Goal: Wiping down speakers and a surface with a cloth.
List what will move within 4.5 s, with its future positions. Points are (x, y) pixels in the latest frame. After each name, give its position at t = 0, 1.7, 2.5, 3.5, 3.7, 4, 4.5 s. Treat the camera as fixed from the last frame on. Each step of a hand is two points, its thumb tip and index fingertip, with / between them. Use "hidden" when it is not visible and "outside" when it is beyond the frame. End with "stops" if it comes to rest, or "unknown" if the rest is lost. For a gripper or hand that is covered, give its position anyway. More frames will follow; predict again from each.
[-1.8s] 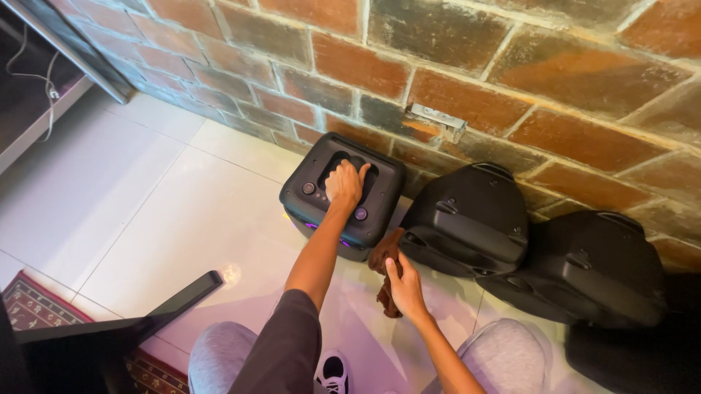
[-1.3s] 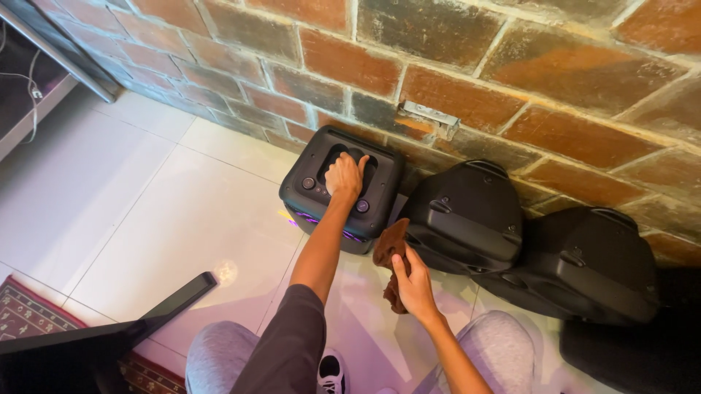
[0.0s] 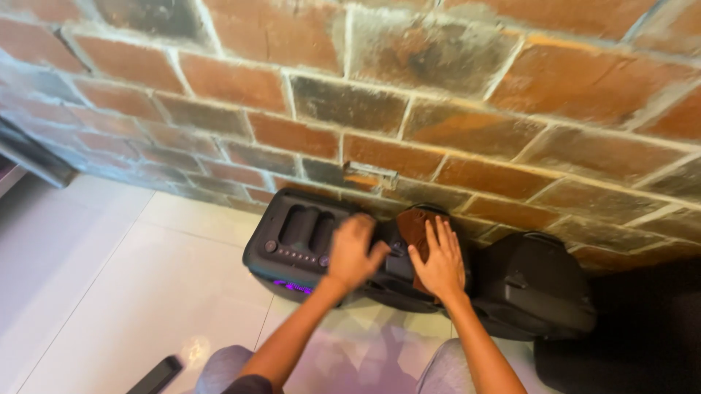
brown cloth: (415, 235) (376, 250) outside hidden hidden hidden hidden
left hand: (387, 247)/(374, 222) (373, 299)/(363, 268) unknown
right hand: (410, 246)/(430, 219) (394, 274)/(380, 249) outside unknown

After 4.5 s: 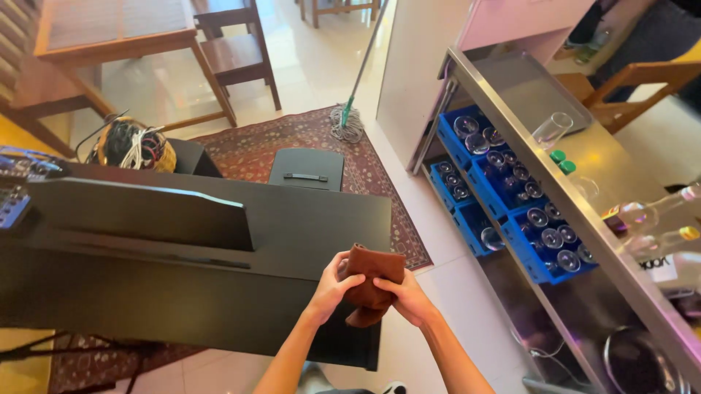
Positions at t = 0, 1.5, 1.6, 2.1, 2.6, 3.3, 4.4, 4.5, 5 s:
brown cloth: (371, 282) (332, 175) (327, 181) (292, 191) (260, 219) (259, 237) (257, 284) (256, 283) (203, 288)
left hand: (362, 276)/(360, 255) (315, 201)/(311, 196) (315, 214)/(306, 201) (274, 213)/(271, 209) (245, 222)/(231, 227) (257, 246)/(251, 251) (295, 338)/(290, 343) (292, 344)/(286, 350) (270, 360)/(265, 365)
right hand: (377, 280)/(372, 262) (350, 145)/(341, 145) (340, 148)/(330, 149) (295, 164)/(287, 160) (269, 202)/(258, 200) (247, 233)/(229, 247) (280, 292)/(257, 307) (277, 292)/(254, 306) (223, 303)/(191, 311)

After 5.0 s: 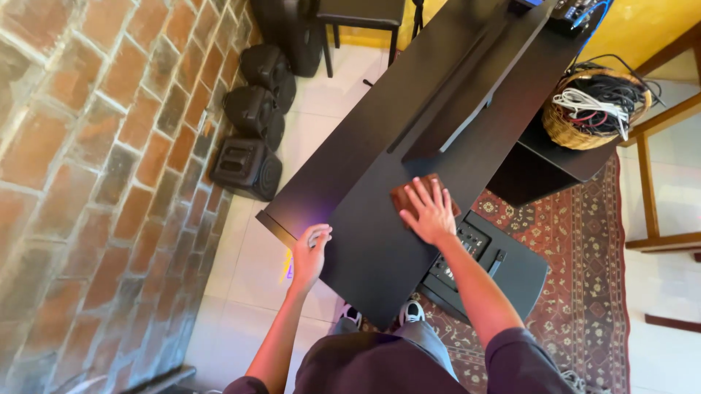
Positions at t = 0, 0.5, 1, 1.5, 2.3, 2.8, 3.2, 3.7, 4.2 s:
brown cloth: (424, 200) (494, 162) (469, 145) (413, 187) (339, 265) (366, 306) (400, 276) (430, 201) (459, 164)
left hand: (325, 232)/(326, 227) (320, 240)/(321, 236) (312, 260)/(311, 255) (312, 285)/(311, 280) (313, 337)/(314, 330) (330, 327)/(332, 319) (349, 313)/(350, 307) (370, 284)/(367, 279) (368, 316)/(364, 307)
right hand: (401, 213)/(408, 185) (489, 168)/(497, 152) (443, 154)/(449, 130) (389, 198)/(390, 172) (320, 285)/(312, 257) (355, 335)/(340, 305) (388, 303)/(375, 274) (422, 225)/(416, 192) (432, 174)/(443, 145)

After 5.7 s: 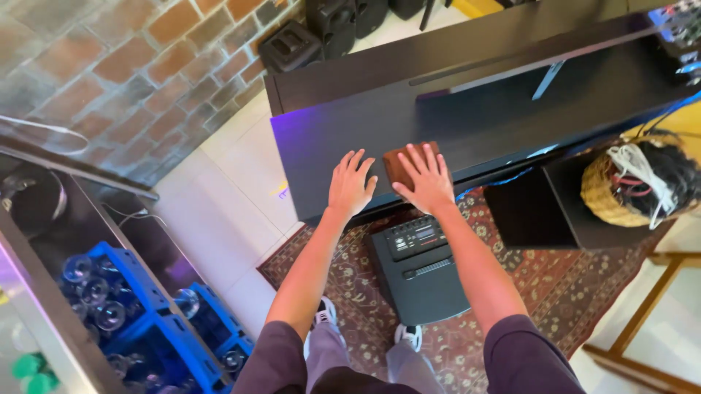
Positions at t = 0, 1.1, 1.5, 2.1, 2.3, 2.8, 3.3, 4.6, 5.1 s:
brown cloth: (414, 167) (465, 148) (405, 158) (499, 126) (537, 123) (627, 101) (576, 120) (606, 104) (611, 101)
left hand: (374, 179)/(371, 159) (384, 185)/(380, 165) (381, 185)/(376, 164) (389, 178)/(381, 161) (389, 178)/(379, 161) (385, 181)/(377, 166) (391, 180)/(381, 162) (530, 89)/(521, 91) (529, 72)/(523, 72)
right hand: (394, 186)/(401, 152) (440, 148)/(450, 125) (388, 171)/(382, 149) (477, 146)/(476, 114) (517, 141)/(516, 112) (599, 106)/(613, 77) (548, 114)/(574, 93) (586, 114)/(588, 89) (591, 109)/(592, 86)

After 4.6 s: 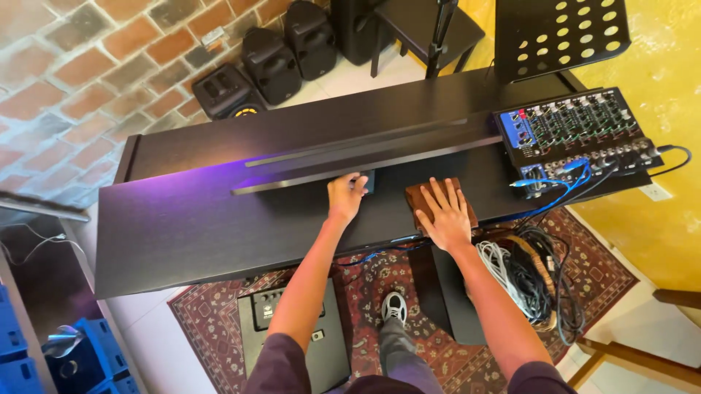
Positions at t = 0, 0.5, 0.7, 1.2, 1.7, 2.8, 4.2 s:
brown cloth: (440, 205) (450, 201) (450, 201) (465, 189) (466, 188) (457, 188) (285, 222)
black hinged piano music rest: (367, 166) (363, 146) (363, 145) (368, 147) (368, 144) stops
left hand: (365, 177)/(361, 177) (359, 162)/(357, 160) (359, 160)/(358, 160) (364, 162)/(358, 161) (364, 157)/(358, 165) (350, 177)/(347, 185) (220, 250)/(223, 250)
right hand: (419, 212)/(424, 185) (429, 207)/(433, 182) (428, 206)/(432, 181) (440, 185)/(458, 164) (442, 183)/(458, 163) (428, 180)/(449, 159) (255, 225)/(272, 197)

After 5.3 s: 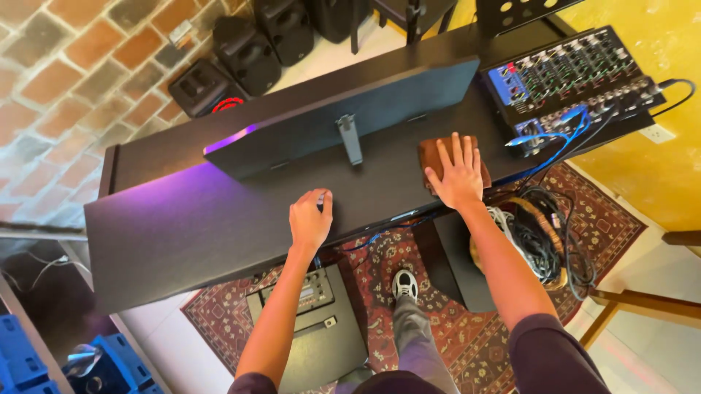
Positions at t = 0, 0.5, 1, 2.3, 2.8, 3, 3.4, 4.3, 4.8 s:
brown cloth: (453, 164) (461, 127) (411, 152) (458, 71) (420, 72) (381, 84) (343, 99) (243, 136) (302, 188)
left hand: (328, 193)/(328, 195) (333, 151)/(332, 152) (332, 138)/(327, 136) (355, 172)/(354, 166) (340, 175)/(340, 171) (332, 177)/(331, 173) (317, 186)/(316, 182) (249, 225)/(249, 221) (253, 188)/(253, 184)
right hand: (427, 170)/(439, 139) (435, 127)/(455, 99) (385, 156)/(398, 127) (436, 75)/(443, 51) (394, 85)/(393, 62) (358, 100)/(354, 76) (319, 116)/(313, 93) (231, 171)/(223, 162) (282, 200)/(271, 195)

